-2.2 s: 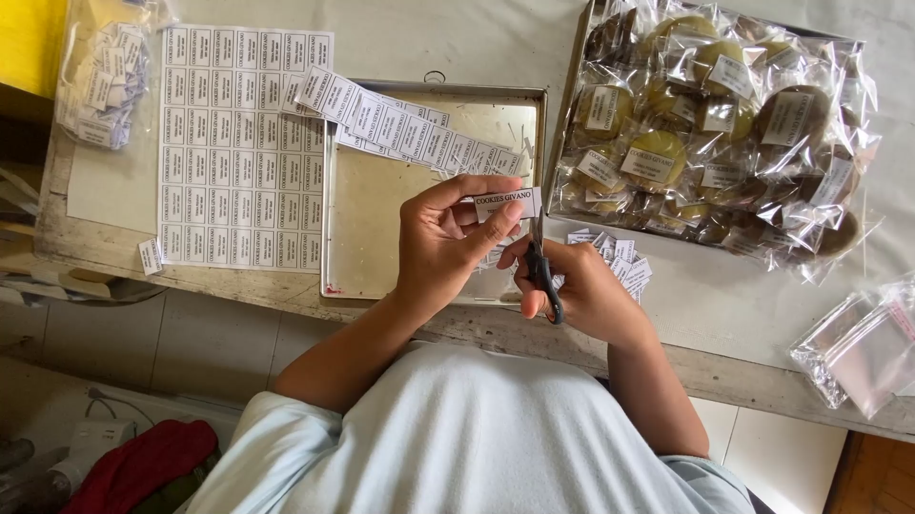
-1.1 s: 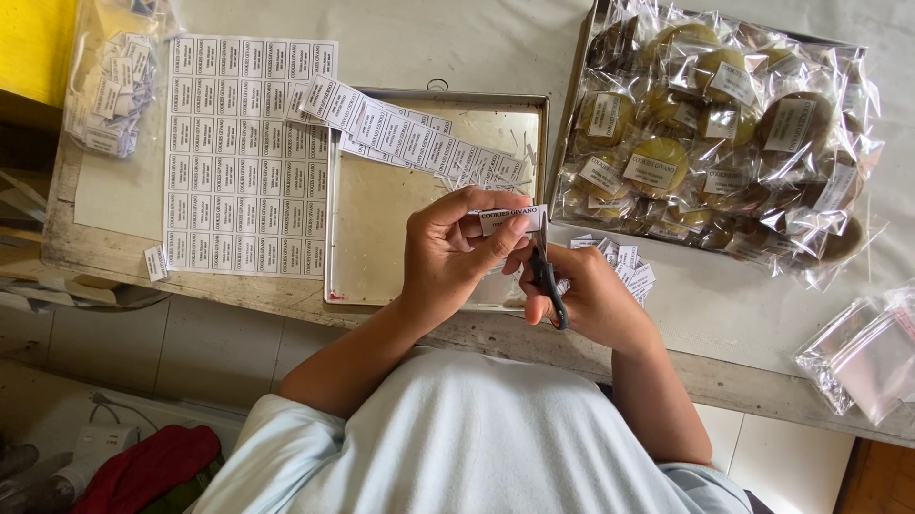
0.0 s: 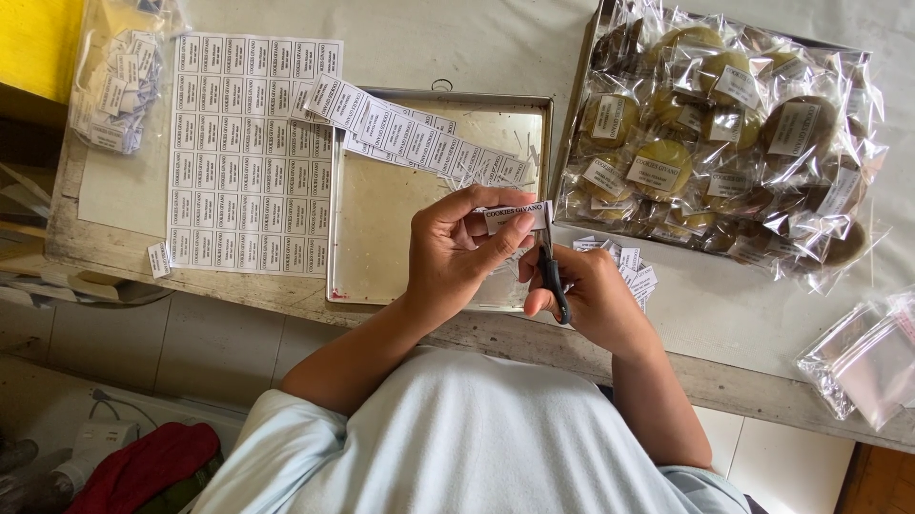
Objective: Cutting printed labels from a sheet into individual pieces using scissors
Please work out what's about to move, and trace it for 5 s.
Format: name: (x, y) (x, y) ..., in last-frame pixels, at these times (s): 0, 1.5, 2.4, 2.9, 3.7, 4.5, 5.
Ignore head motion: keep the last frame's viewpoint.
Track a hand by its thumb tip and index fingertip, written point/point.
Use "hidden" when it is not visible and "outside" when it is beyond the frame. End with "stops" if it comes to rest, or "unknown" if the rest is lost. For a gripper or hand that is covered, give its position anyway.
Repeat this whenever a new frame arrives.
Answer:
black and orange scissors: (549, 264) (556, 269) (680, 267) (659, 254) (606, 229) (602, 239) (598, 202)
small stack of trimmed labels: (518, 218) (501, 259) (620, 285) stops
long strip of printed labels: (405, 134) (405, 134) (413, 139) (407, 143) (449, 182) (425, 250) (445, 257)
left hand: (527, 224)/(528, 199) (506, 263)/(502, 235) (406, 163)/(442, 120) (418, 149)/(431, 128) (441, 172)/(450, 167) (399, 251)/(409, 235) (426, 249)/(444, 232)
right hand: (519, 307)/(529, 283) (513, 285)/(521, 272) (641, 262)/(651, 260) (619, 257)/(629, 255) (557, 249)/(571, 212) (553, 246)/(567, 240) (528, 217)/(556, 198)

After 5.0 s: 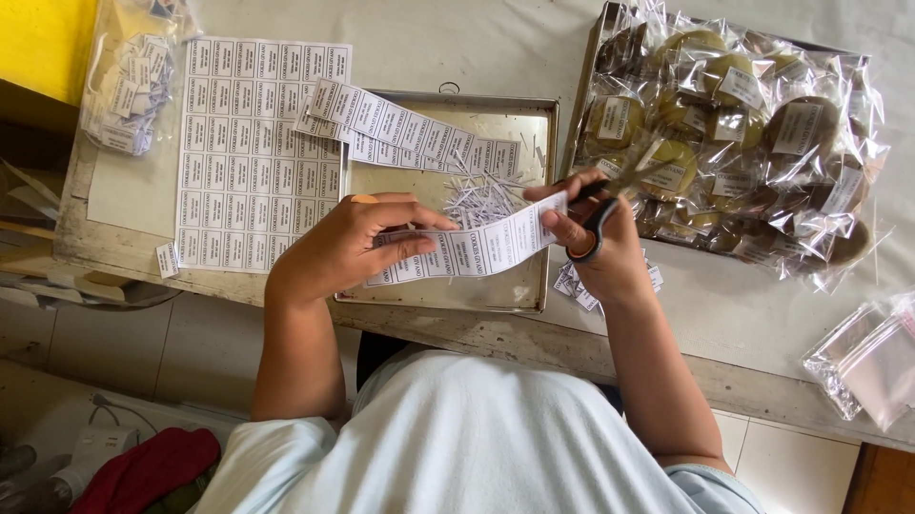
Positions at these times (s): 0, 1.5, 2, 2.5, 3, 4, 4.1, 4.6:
black and orange scissors: (608, 200) (537, 259) (537, 237) (542, 235) (540, 232) (527, 250) (527, 250) (587, 220)
long strip of printed labels: (460, 251) (459, 176) (465, 185) (466, 186) (464, 190) (456, 213) (449, 213) (453, 205)
left hand: (439, 246)/(456, 229) (505, 202)/(484, 180) (507, 213)/(488, 190) (506, 217)/(488, 194) (505, 215)/(490, 197) (501, 232)/(492, 223) (499, 233)/(490, 224) (489, 227)/(468, 206)
right hand: (538, 215)/(566, 197) (509, 300)/(506, 235) (507, 287)/(511, 248) (510, 280)/(516, 245) (507, 273)/(516, 254) (492, 267)/(506, 278) (491, 267)/(504, 276) (535, 230)/(544, 220)

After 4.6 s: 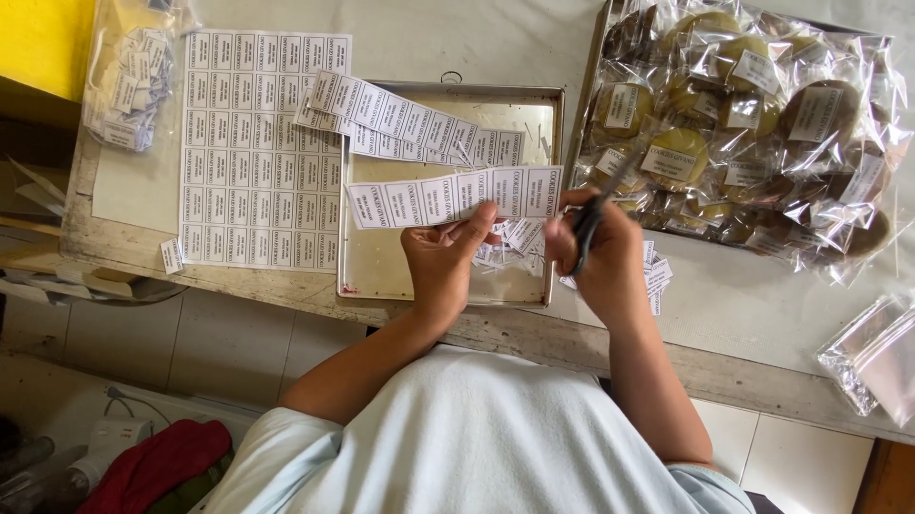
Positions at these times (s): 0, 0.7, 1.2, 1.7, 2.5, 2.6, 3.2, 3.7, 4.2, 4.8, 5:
black and orange scissors: (593, 211) (533, 248) (535, 247) (534, 239) (531, 236) (533, 233) (536, 253) (523, 252) (527, 251) (529, 243) (530, 238)
long strip of printed labels: (455, 197) (458, 193) (460, 193) (459, 194) (462, 206) (449, 206) (453, 192) (469, 195) stops
right hand: (539, 222)/(549, 212) (495, 282)/(504, 251) (496, 282)/(505, 249) (502, 275)/(513, 262) (496, 262)/(509, 264) (496, 257)/(508, 259) (500, 292)/(502, 242) (494, 289)/(508, 266) (491, 285)/(504, 265) (495, 280)/(507, 258) (497, 272)/(512, 263)

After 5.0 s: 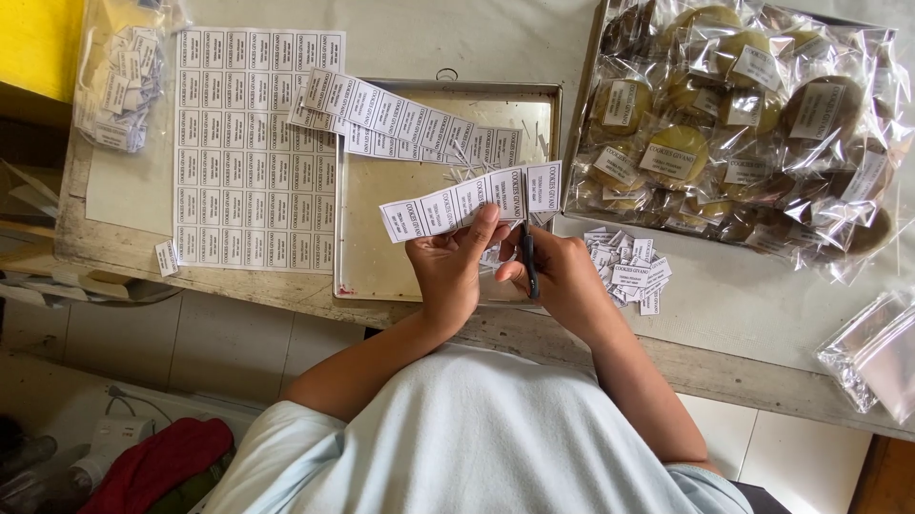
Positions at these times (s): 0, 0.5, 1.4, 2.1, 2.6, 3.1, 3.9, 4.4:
black and orange scissors: (528, 238) (530, 234) (530, 254) (533, 249) (536, 242) (540, 239) (593, 212) (528, 252)
long strip of printed labels: (469, 200) (458, 205) (491, 187) (494, 189) (496, 189) (504, 197) (506, 194) (508, 189)
left hand: (493, 215)/(474, 193) (493, 218)/(477, 200) (491, 209)/(475, 196) (496, 213)/(480, 199) (498, 213)/(483, 197) (504, 220)/(490, 201) (493, 217)/(479, 197) (496, 212)/(480, 198)
right hand: (494, 273)/(510, 263) (493, 257)/(508, 257) (491, 287)/(500, 246) (497, 286)/(506, 255) (501, 278)/(514, 261) (503, 269)/(520, 253) (541, 222)/(552, 208) (496, 286)/(505, 250)

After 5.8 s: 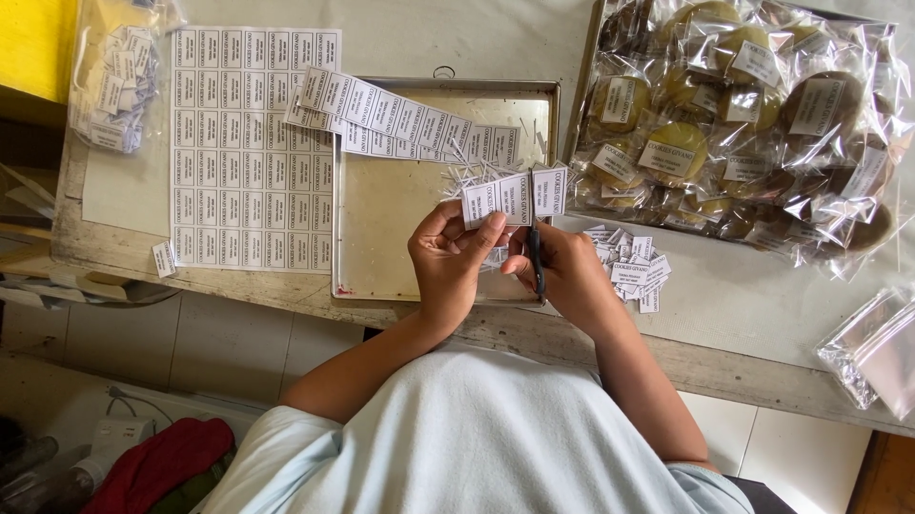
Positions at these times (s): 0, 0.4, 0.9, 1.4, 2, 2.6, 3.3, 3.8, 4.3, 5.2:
black and orange scissors: (535, 240) (576, 215) (529, 257) (525, 249) (532, 242) (535, 240) (730, 274) (757, 294) (739, 300) (738, 303)
long strip of printed labels: (510, 197) (508, 205) (514, 184) (520, 186) (527, 189) (522, 198) (533, 212) hidden hidden hidden
bunch of loose cut labels: hidden (556, 180) (556, 180) (556, 180) (556, 180) (556, 180) (556, 180) (547, 187) (540, 168) (453, 194)
left hand: (501, 220)/(488, 203) (512, 225)/(499, 204) (495, 208)/(481, 188) (503, 212)/(489, 192) (509, 213)/(495, 194) (510, 223)/(499, 201) (523, 219)/(528, 187) (526, 216)/(551, 136) (529, 186)/(535, 176) (473, 216)/(469, 203)
right hand: (499, 265)/(514, 261) (524, 219)/(531, 223) (490, 288)/(501, 251) (491, 282)/(507, 258) (498, 276)/(515, 260) (500, 265)/(516, 259) (681, 288)/(714, 274) (745, 321)/(763, 300) (748, 327)/(762, 303) (542, 183)/(545, 172)

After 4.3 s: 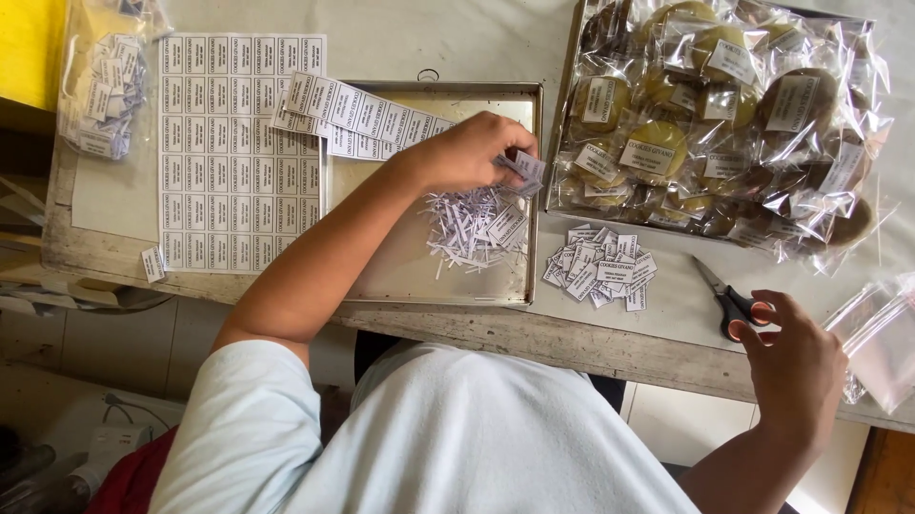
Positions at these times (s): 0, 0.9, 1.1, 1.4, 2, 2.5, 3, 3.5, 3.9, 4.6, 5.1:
pair of printed label strips: (385, 124) (385, 124) (385, 124) (385, 124) (385, 124) (381, 126) (388, 150) (354, 108) (330, 125) (251, 145) (247, 140)
bunch of loose cut labels: (522, 171) (430, 198) (448, 195) (422, 179) (434, 219) (374, 211) (333, 229) (329, 205) (291, 197) (239, 220) (246, 210)
pile of thin paper trimmings: (473, 221) (473, 221) (473, 221) (473, 221) (473, 221) (473, 221) (473, 221) (473, 221) (473, 221) (497, 119) (490, 128)
left hand: (518, 188)/(522, 179) (460, 219)/(456, 207) (486, 217)/(486, 204) (452, 204)/(444, 175) (463, 244)/(459, 231) (409, 210)/(395, 190) (357, 224)/(349, 194) (351, 199)/(344, 187) (342, 186)/(310, 143) (280, 215)/(237, 167) (275, 212)/(232, 167)
right hand: (739, 326)/(752, 302) (531, 185)/(533, 174) (493, 200)/(493, 196) (511, 233)/(508, 207) (501, 206)/(497, 199) (394, 140)/(401, 102) (369, 178)/(363, 107) (352, 113)/(338, 104) (446, 135)/(440, 117) (450, 140)/(433, 123) (462, 263)/(450, 267)

